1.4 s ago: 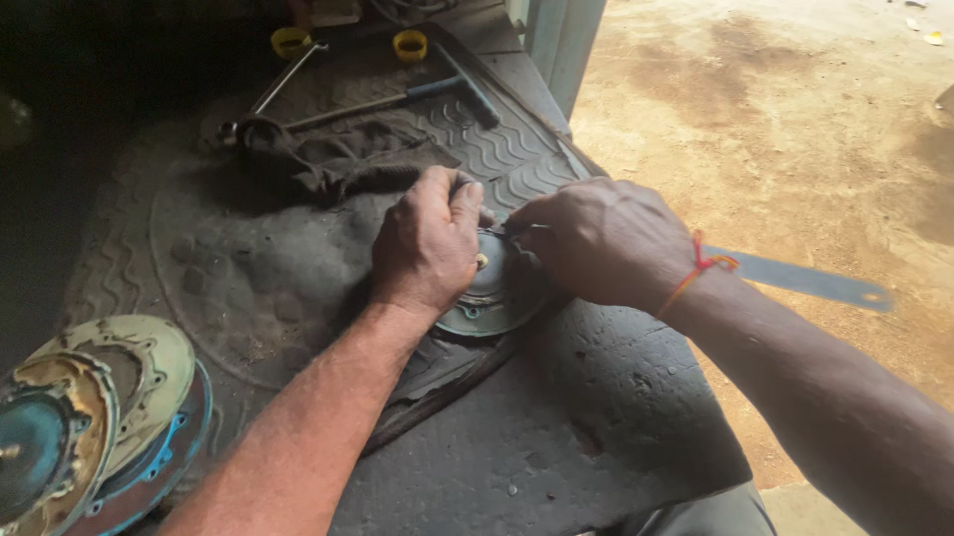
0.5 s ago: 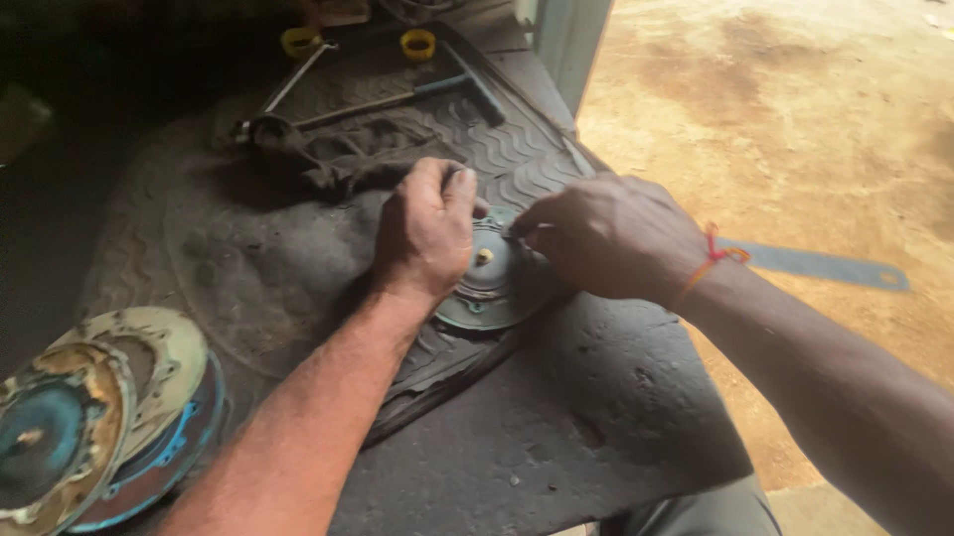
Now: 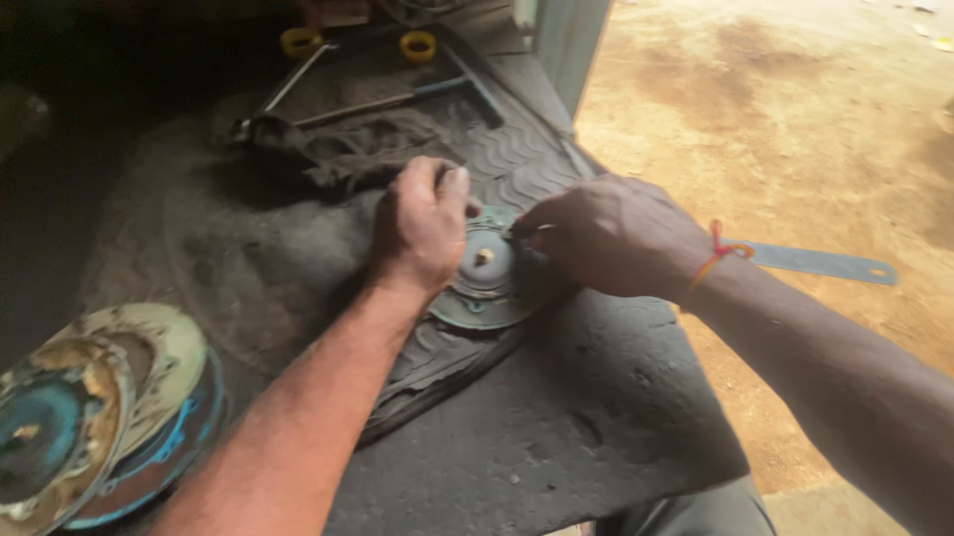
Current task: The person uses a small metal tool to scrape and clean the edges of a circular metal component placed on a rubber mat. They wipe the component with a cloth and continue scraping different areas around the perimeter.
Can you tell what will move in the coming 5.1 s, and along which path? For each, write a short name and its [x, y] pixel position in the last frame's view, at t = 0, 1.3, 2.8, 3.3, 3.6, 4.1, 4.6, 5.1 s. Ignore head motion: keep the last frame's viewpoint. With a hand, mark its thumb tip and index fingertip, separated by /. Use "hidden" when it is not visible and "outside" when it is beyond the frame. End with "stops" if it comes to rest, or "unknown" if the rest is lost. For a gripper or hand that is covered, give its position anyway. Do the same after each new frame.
grey hacksaw blade: [721, 249] [693, 231] [680, 256] [678, 258] [673, 253] [677, 248] stops
left hand: [460, 167]/[458, 179] [469, 169]/[462, 178] [433, 189]/[402, 197] [458, 274]/[434, 277] [468, 269]/[448, 269] [495, 305]/[477, 299] [486, 313]/[473, 306] [465, 306]/[456, 297]
right hand: [531, 240]/[513, 228] [520, 233]/[508, 226] [523, 237]/[506, 216] [519, 236]/[501, 209] [515, 237]/[501, 207] [515, 229]/[503, 202] stops

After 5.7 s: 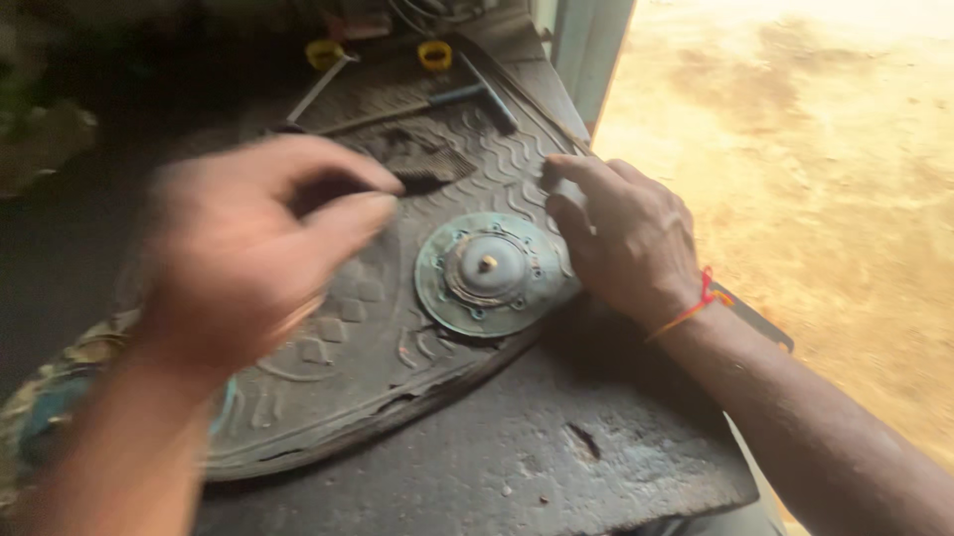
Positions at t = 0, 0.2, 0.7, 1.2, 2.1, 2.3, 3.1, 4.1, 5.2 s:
grey hacksaw blade: [715, 293] [713, 290] [709, 276] [710, 279] [693, 258] [691, 256] [691, 260] [757, 308] [724, 271]
green round metal cover with brass stud: [487, 274] [487, 274] [483, 271] [482, 273] [473, 257] [473, 255] [474, 257] [477, 264] [482, 261]
left hand: [412, 220]/[420, 206] [462, 203]/[471, 191] [495, 233]/[494, 221] [493, 219]/[471, 215] [454, 192]/[457, 175] [469, 211]/[469, 202] [472, 218]/[410, 205] [486, 253]/[486, 241] [502, 299]/[490, 212]
right hand: [553, 202]/[553, 170] [553, 198]/[552, 168] [535, 198]/[534, 166] [536, 204]/[534, 172] [524, 235]/[515, 204] [526, 236]/[516, 207] [529, 234]/[520, 205] [580, 240]/[569, 215] [542, 250]/[525, 232]

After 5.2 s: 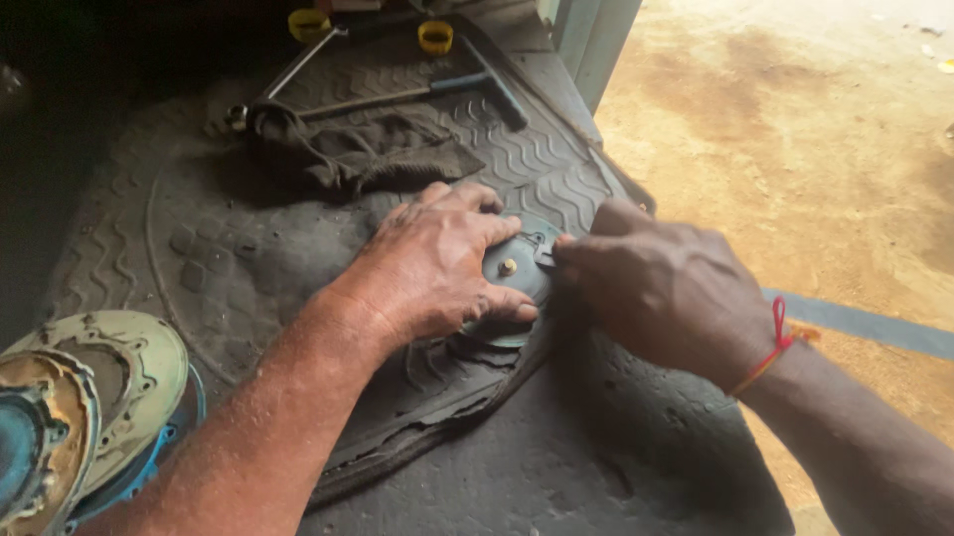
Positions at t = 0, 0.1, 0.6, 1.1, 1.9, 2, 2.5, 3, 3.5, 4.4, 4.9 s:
grey hacksaw blade: [772, 305] [774, 292] [769, 280] [756, 261] [765, 262] [770, 263] [771, 256] [785, 253] [785, 264] [727, 269] [712, 278]
left hand: [530, 321]/[513, 224] [529, 321]/[517, 225] [538, 323]/[524, 216] [527, 321]/[516, 225] [533, 319]/[518, 217] [525, 322]/[510, 230] [529, 320]/[518, 216] [533, 319]/[515, 231] [540, 318]/[521, 215] [522, 329]/[515, 216] [534, 330]/[511, 200]
right hand: [574, 270]/[554, 249] [577, 264]/[559, 261] [572, 262]/[552, 256] [561, 255]/[551, 252] [564, 264]/[545, 253] [564, 258]/[550, 253] [566, 259]/[560, 257] [577, 267]/[562, 256] [567, 262]/[562, 265] [549, 243]/[541, 235] [566, 252]/[575, 249]

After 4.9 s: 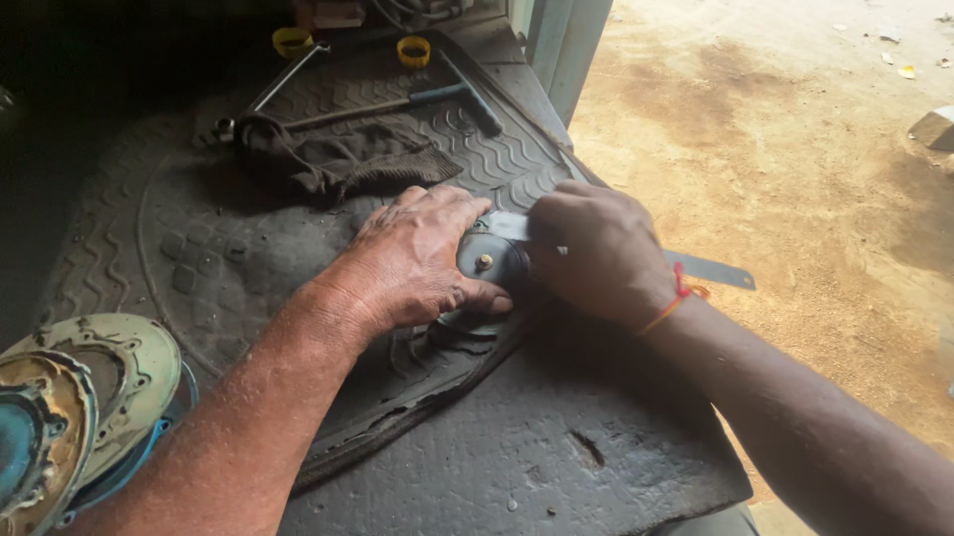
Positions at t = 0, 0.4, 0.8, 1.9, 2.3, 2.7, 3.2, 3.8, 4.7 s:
grey hacksaw blade: [668, 261] [650, 253] [658, 244] [714, 283] [722, 296] [720, 293] [744, 312] [705, 294] [704, 311]
green round metal cover with brass stud: [484, 271] [480, 272] [485, 269] [483, 269] [476, 267] [442, 215] [475, 279] stops
left hand: [508, 314]/[485, 196] [502, 315]/[481, 195] [502, 314]/[481, 200] [489, 258]/[482, 254] [470, 256]/[472, 246] [439, 202]/[436, 192] [504, 311]/[474, 220] [499, 310]/[481, 237] [500, 307]/[479, 233]
right hand: [536, 243]/[544, 239] [516, 234]/[525, 233] [516, 239]/[537, 223] [549, 268]/[560, 226] [573, 247]/[553, 210] [568, 275]/[547, 247] [580, 287]/[554, 266] [541, 272]/[518, 259] [555, 276]/[531, 260]

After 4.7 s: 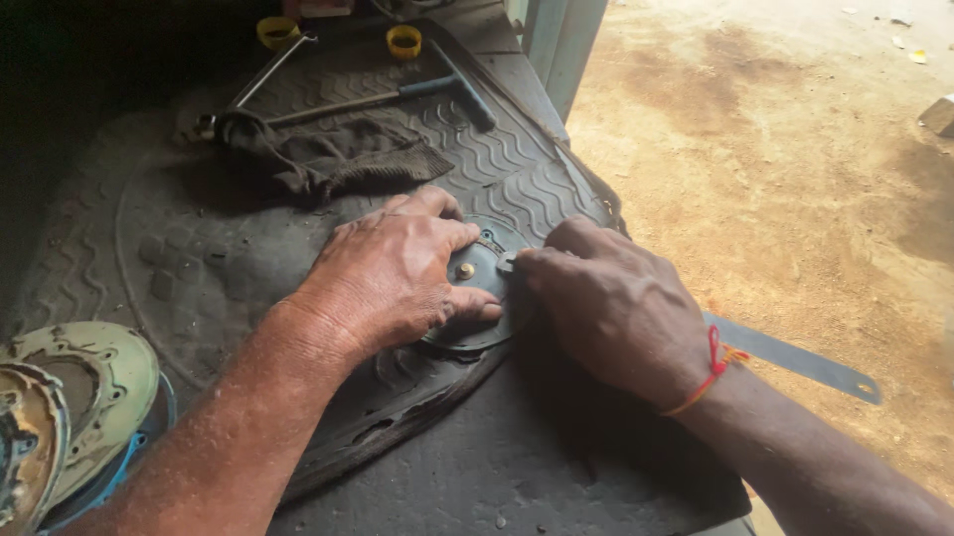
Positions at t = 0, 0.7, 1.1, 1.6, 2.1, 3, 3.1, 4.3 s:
grey hacksaw blade: [711, 326] [703, 319] [725, 318] [703, 302] [732, 315] [713, 288] [728, 293] [711, 299]
right hand: [552, 284]/[526, 267] [537, 283]/[515, 269] [551, 275]/[534, 277] [528, 272]/[522, 274] [534, 265]/[519, 261] [528, 271]/[516, 268] [534, 270]/[516, 264] [523, 271]/[516, 269]

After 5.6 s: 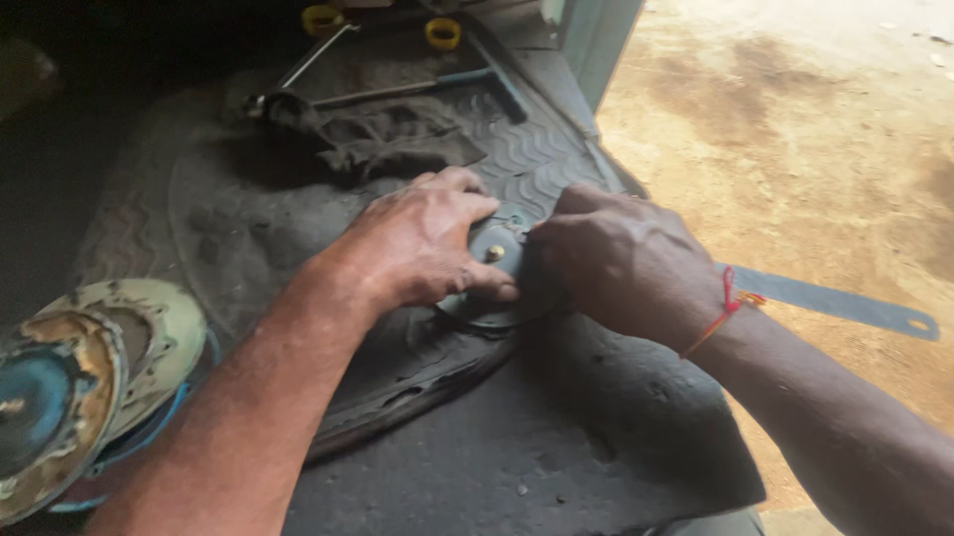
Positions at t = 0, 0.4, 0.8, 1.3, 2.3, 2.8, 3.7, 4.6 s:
grey hacksaw blade: [730, 278] [729, 276] [703, 262] [728, 272] [709, 246] [698, 232] [726, 245] [697, 239]
right hand: [544, 251]/[528, 236] [539, 256]/[528, 248] [548, 254]/[533, 253] [544, 252]/[527, 240] [521, 248]/[517, 244] [527, 229]/[519, 226] [551, 247]/[536, 233] [535, 243]/[520, 234]

